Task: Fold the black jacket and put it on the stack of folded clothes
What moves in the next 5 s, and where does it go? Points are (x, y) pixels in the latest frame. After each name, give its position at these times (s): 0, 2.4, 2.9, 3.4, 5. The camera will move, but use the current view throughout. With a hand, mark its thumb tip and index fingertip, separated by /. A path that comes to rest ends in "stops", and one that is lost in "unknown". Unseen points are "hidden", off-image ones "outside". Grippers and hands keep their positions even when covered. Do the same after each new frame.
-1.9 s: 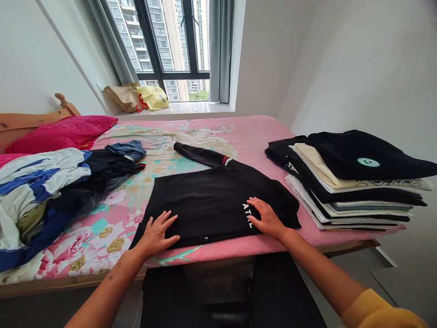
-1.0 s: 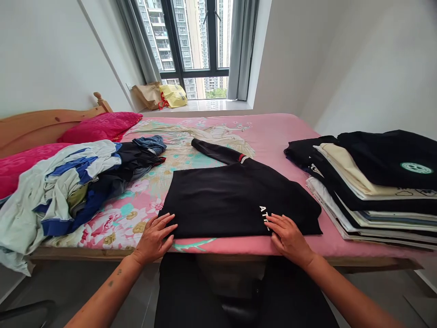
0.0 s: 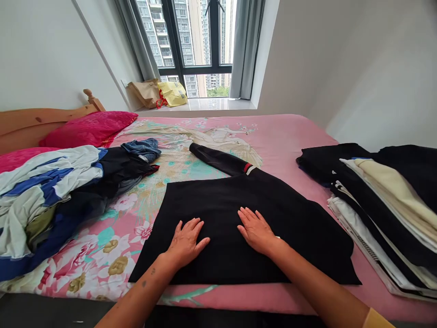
black jacket with white lettering: (236, 226) (236, 240) (234, 241) (239, 240) (240, 242)
left hand: (210, 236)/(208, 222) (159, 226)/(171, 220) (158, 223)/(167, 218) (178, 220)/(190, 213) (194, 218)/(189, 206)

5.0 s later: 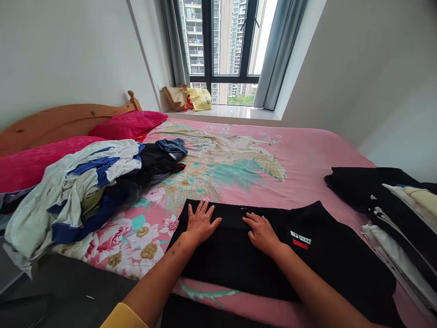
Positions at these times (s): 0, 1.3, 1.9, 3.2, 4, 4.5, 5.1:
black jacket with white lettering: (266, 251) (268, 250) (267, 252) (279, 250) (364, 283) (302, 258) (270, 245)
left hand: (221, 219)/(215, 207) (250, 228)/(251, 225) (224, 232)/(214, 229) (366, 283)/(329, 252) (323, 269)/(311, 227) unknown
right hand: (253, 230)/(243, 218) (247, 221)/(244, 214) (241, 219)/(240, 207) (371, 312)/(355, 293) unknown

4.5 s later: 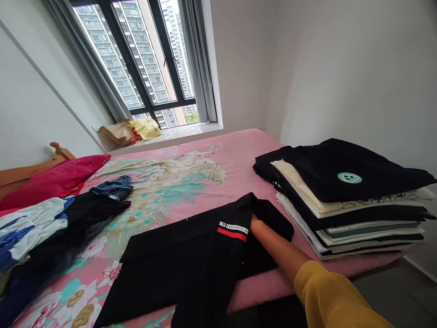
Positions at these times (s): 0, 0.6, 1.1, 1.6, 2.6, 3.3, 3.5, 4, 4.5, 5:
black jacket with white lettering: (203, 255) (201, 253) (202, 246) (203, 248) (204, 248) (211, 253) (213, 255) (212, 258) (211, 260) (209, 262)

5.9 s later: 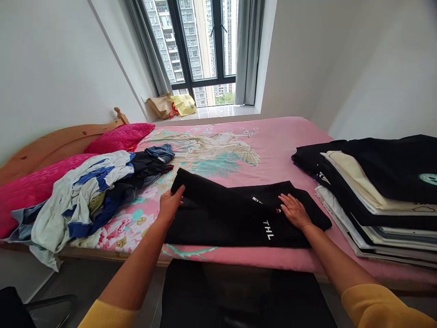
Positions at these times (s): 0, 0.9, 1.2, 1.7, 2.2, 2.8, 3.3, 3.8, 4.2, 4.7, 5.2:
left hand: (186, 192)/(185, 195) (179, 200)/(178, 202) (178, 202)/(177, 204) (188, 196)/(189, 192) (195, 203)/(192, 195) (195, 203)/(192, 195) (236, 215)/(234, 220) unknown
right hand: (282, 205)/(279, 197) (282, 206)/(278, 198) (282, 206)/(279, 198) (281, 204)/(278, 195) (275, 194)/(272, 193) (264, 188)/(268, 196) (262, 186)/(266, 195) (261, 185)/(265, 194) (264, 190)/(265, 193) (237, 219)/(238, 211) (239, 217)/(238, 218)

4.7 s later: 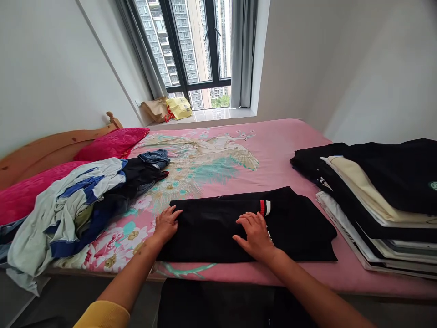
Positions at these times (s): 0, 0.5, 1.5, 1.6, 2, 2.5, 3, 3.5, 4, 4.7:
left hand: (176, 220)/(182, 212) (167, 214)/(171, 213) (180, 186)/(182, 187) (176, 196)/(179, 196) (208, 233)/(208, 234) (231, 220)/(229, 226) (225, 232)/(224, 234) (172, 215)/(182, 207) (176, 217)/(185, 206) (171, 219)/(180, 211)
right hand: (236, 232)/(237, 223) (239, 230)/(238, 231) (246, 223)/(242, 222) (247, 226)/(244, 226) (264, 210)/(261, 206) (267, 194)/(269, 200) (267, 197)/(268, 201) (245, 232)/(239, 222) (233, 232)/(233, 218) (242, 226)/(239, 229)

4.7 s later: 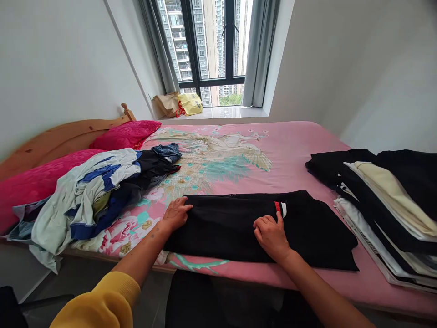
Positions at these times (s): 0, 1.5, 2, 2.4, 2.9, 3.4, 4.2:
black jacket with white lettering: (257, 229) (243, 222) (244, 223) (251, 219) (255, 225) stops
left hand: (184, 212)/(194, 204) (266, 228)/(270, 211) (259, 227)/(271, 214) (271, 229)/(272, 214) (243, 214)/(237, 201) (219, 213)/(215, 202) (168, 255)/(171, 230)
right hand: (258, 225)/(255, 227) (299, 192)/(301, 197) (301, 193)/(305, 199) (285, 187)/(281, 187) (287, 196)/(289, 190) (256, 220)/(255, 208) (190, 221)/(189, 211)

